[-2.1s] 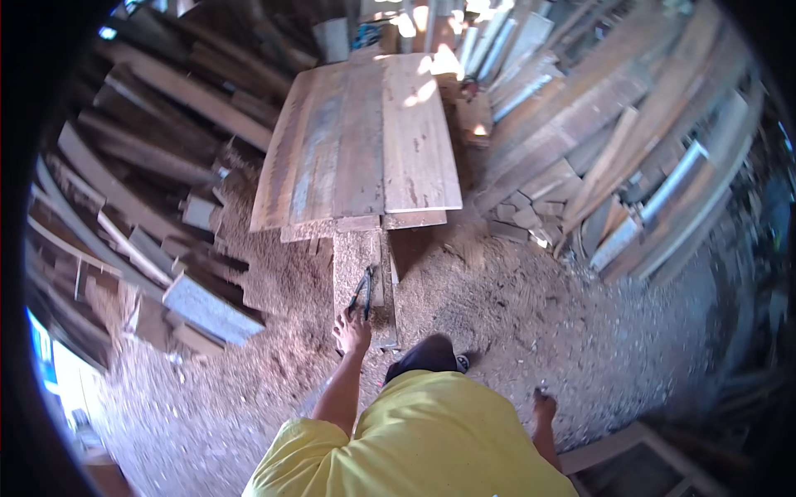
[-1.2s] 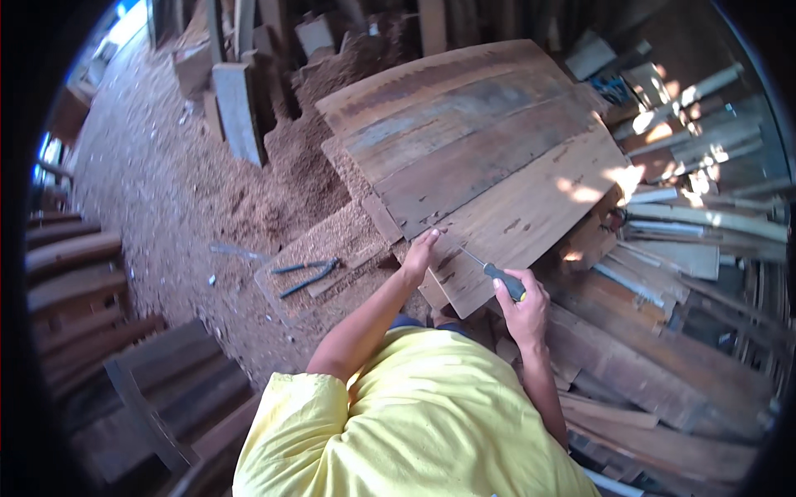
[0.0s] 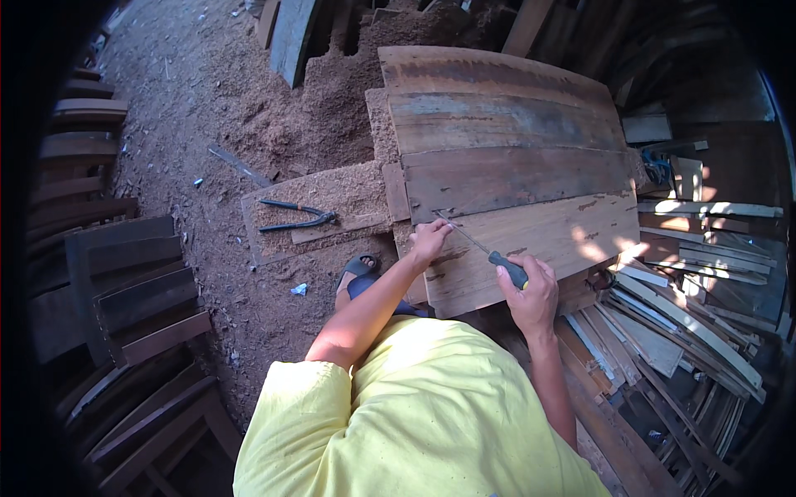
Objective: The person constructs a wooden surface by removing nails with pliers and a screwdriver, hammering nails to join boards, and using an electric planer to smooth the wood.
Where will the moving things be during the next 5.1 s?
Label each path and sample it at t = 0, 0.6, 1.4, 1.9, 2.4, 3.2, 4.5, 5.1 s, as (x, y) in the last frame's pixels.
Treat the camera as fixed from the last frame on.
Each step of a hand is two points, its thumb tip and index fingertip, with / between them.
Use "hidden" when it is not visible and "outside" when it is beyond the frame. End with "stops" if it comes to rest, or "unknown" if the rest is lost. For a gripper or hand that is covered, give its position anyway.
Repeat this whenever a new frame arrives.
long screwdriver with black and yellow handle: (486, 252) (472, 243) (454, 216) (455, 217) (436, 211) (439, 209) (443, 201) (442, 201)
left hand: (448, 225)/(451, 226) (449, 226)/(452, 226) (412, 226)/(420, 226) (454, 216)/(468, 222) (460, 210)/(474, 221) stops
right hand: (501, 270)/(513, 262) (494, 261)/(504, 253) (482, 224)/(492, 210) (492, 217)/(492, 207) (491, 221)/(490, 214) (499, 219)/(492, 203) (503, 211)/(495, 201) (503, 211)/(497, 204)

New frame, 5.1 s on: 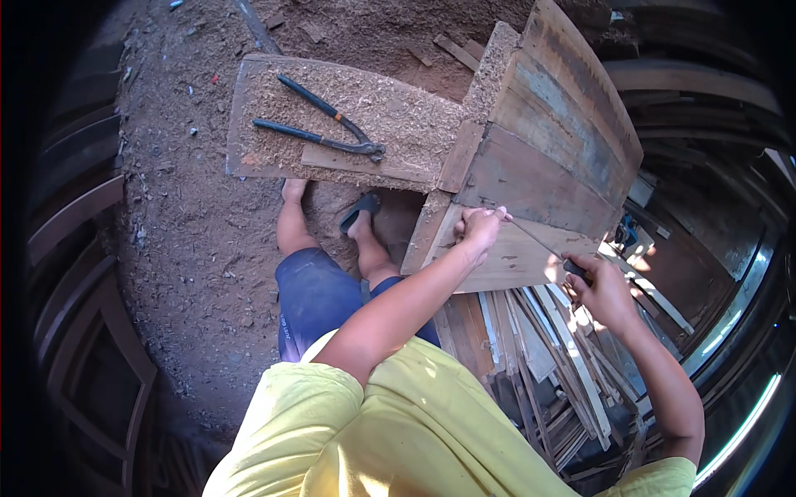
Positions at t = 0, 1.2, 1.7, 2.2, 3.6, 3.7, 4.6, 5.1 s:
black long-handled pincer pliers: (332, 128) (332, 128) (332, 128) (332, 128) (454, 222) (460, 230) (529, 223) (523, 219)
long screwdriver with black and yellow handle: (551, 252) (572, 265) (541, 271) (530, 270) (573, 208) stops
left hand: (506, 207)/(509, 221) (457, 224)/(469, 198) (448, 220)/(463, 201) (477, 221)/(489, 210) (436, 197)/(437, 193) (441, 208)/(438, 205) (495, 208)/(500, 215) (492, 205)/(498, 213)
right hand: (572, 276)/(565, 258) (551, 302)/(557, 287) (508, 297)/(513, 283) (517, 299)/(526, 286) (491, 273)/(473, 218) (491, 293)/(483, 236) (534, 248)/(563, 215) (526, 241)/(554, 211)

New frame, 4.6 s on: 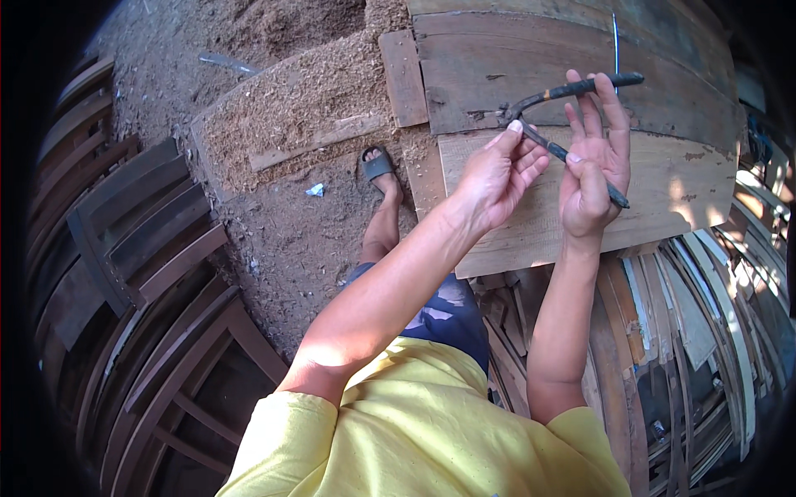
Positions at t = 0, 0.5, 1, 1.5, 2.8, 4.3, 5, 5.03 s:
black long-handled pincer pliers: (556, 119) (539, 117) (530, 116) (574, 123) (571, 198) (544, 193) (583, 254) (591, 260)
left hand: (515, 123)/(528, 131) (512, 122)/(526, 130) (492, 143)/(493, 151) (491, 164)/(485, 158) (461, 219)/(468, 226) (385, 216)/(381, 201) (444, 156)/(454, 115) (444, 154)/(453, 113)
right hand: (575, 159)/(602, 80) (551, 150)/(568, 74) (569, 109)/(560, 87) (646, 128)/(627, 116) (624, 198)/(633, 179) (607, 177)/(599, 176) (624, 231)/(613, 230) (628, 231)/(617, 230)

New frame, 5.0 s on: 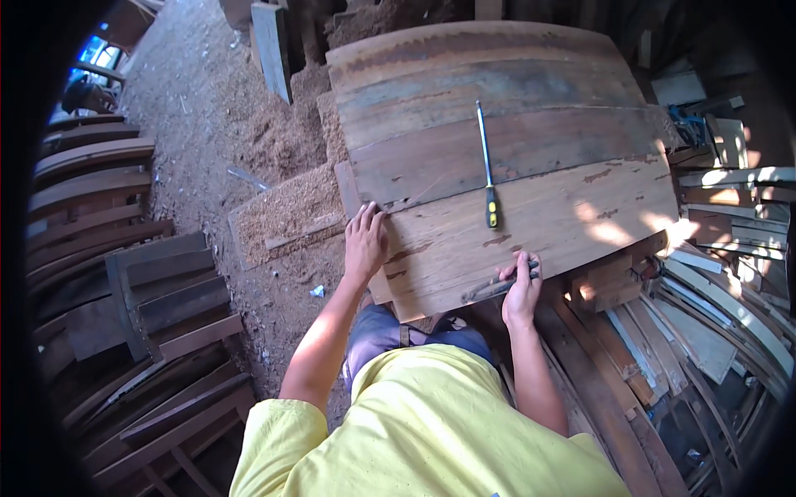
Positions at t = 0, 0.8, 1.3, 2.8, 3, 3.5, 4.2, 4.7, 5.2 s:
black long-handled pincer pliers: (498, 285) (490, 336) (485, 362) (368, 446) (388, 380) stops
long screwdriver with black and yellow handle: (486, 166) (486, 166) (489, 267) (406, 422) (406, 422) hidden hidden hidden hidden
left hand: (384, 237)/(383, 207) (407, 288)/(404, 270) (364, 301)/(364, 291) (321, 305)/(323, 300) (311, 304)/(308, 300) (328, 303)/(324, 298) (400, 227)/(393, 209) (384, 226)/(371, 202) (354, 248)/(325, 250)
right hand: (524, 253)/(515, 257) (476, 207)/(495, 205) (477, 304)/(483, 308) (376, 425)/(382, 426) (377, 424)/(398, 430) (395, 390)/(403, 388) (506, 347)/(509, 343) (584, 288)/(583, 286) (593, 287)/(591, 282)

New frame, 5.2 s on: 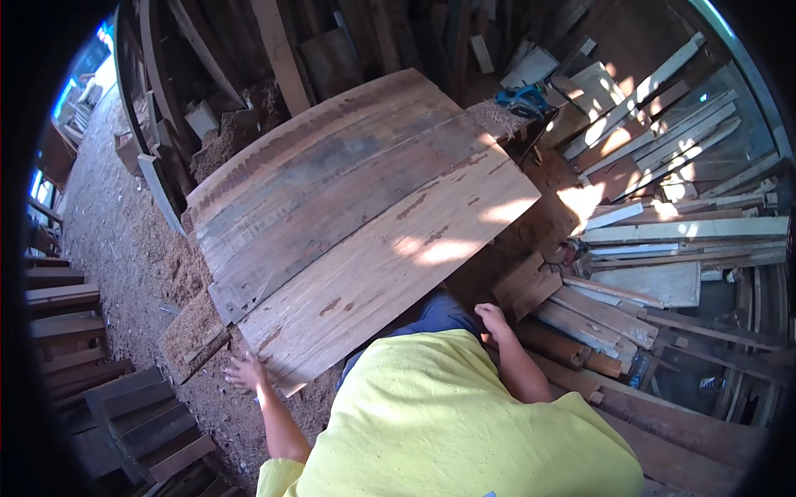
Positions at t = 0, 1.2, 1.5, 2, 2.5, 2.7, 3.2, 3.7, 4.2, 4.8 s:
wide panel of joined wooden boards: (354, 214) (354, 214) (361, 140) (190, 228) (163, 281) (165, 275) (188, 339) (200, 352) (183, 339) (194, 181)
left hand: (248, 349)/(229, 356) (367, 308)/(338, 314) (356, 309)/(331, 312) (289, 370)/(286, 342) (246, 384)/(224, 410) (256, 379)/(233, 397) (393, 486)/outside outside (366, 495)/outside (383, 462)/(317, 436)
right hand: (476, 306)/(474, 304) (545, 152)/(542, 157) (572, 106)/(560, 105) (515, 54)/(496, 49) (385, 15)/(373, 15) (326, 9)/(317, 8) (182, 59)/(184, 56) (153, 121)/(150, 116) unknown

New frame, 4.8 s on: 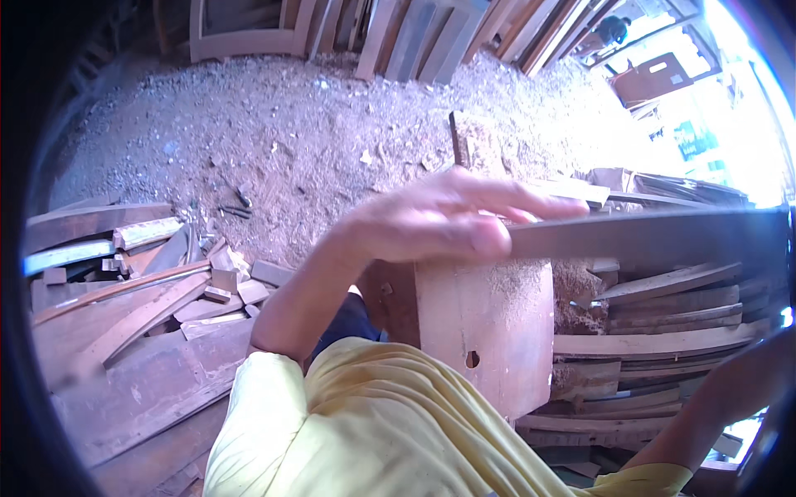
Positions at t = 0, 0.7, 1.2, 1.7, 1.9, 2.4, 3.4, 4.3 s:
wide panel of joined wooden boards: (647, 236) (599, 271) (610, 293) (611, 305) (608, 311) (613, 272) (575, 79) (618, 182)
left hand: (502, 259)/(563, 207) (440, 288)/(530, 240) (453, 219)/(479, 209) (440, 238)/(461, 236) (434, 238)/(453, 235) (431, 238)/(451, 234) (425, 80)/(379, 47) (399, 4)/(420, 6)
right hand: (745, 300)/(750, 288) (739, 295)/(741, 300) (741, 297)/(742, 302) (744, 291)/(744, 301) (744, 287)/(744, 299) (750, 259)/(748, 264) (658, 194)/(649, 190) (654, 364)/(652, 345)

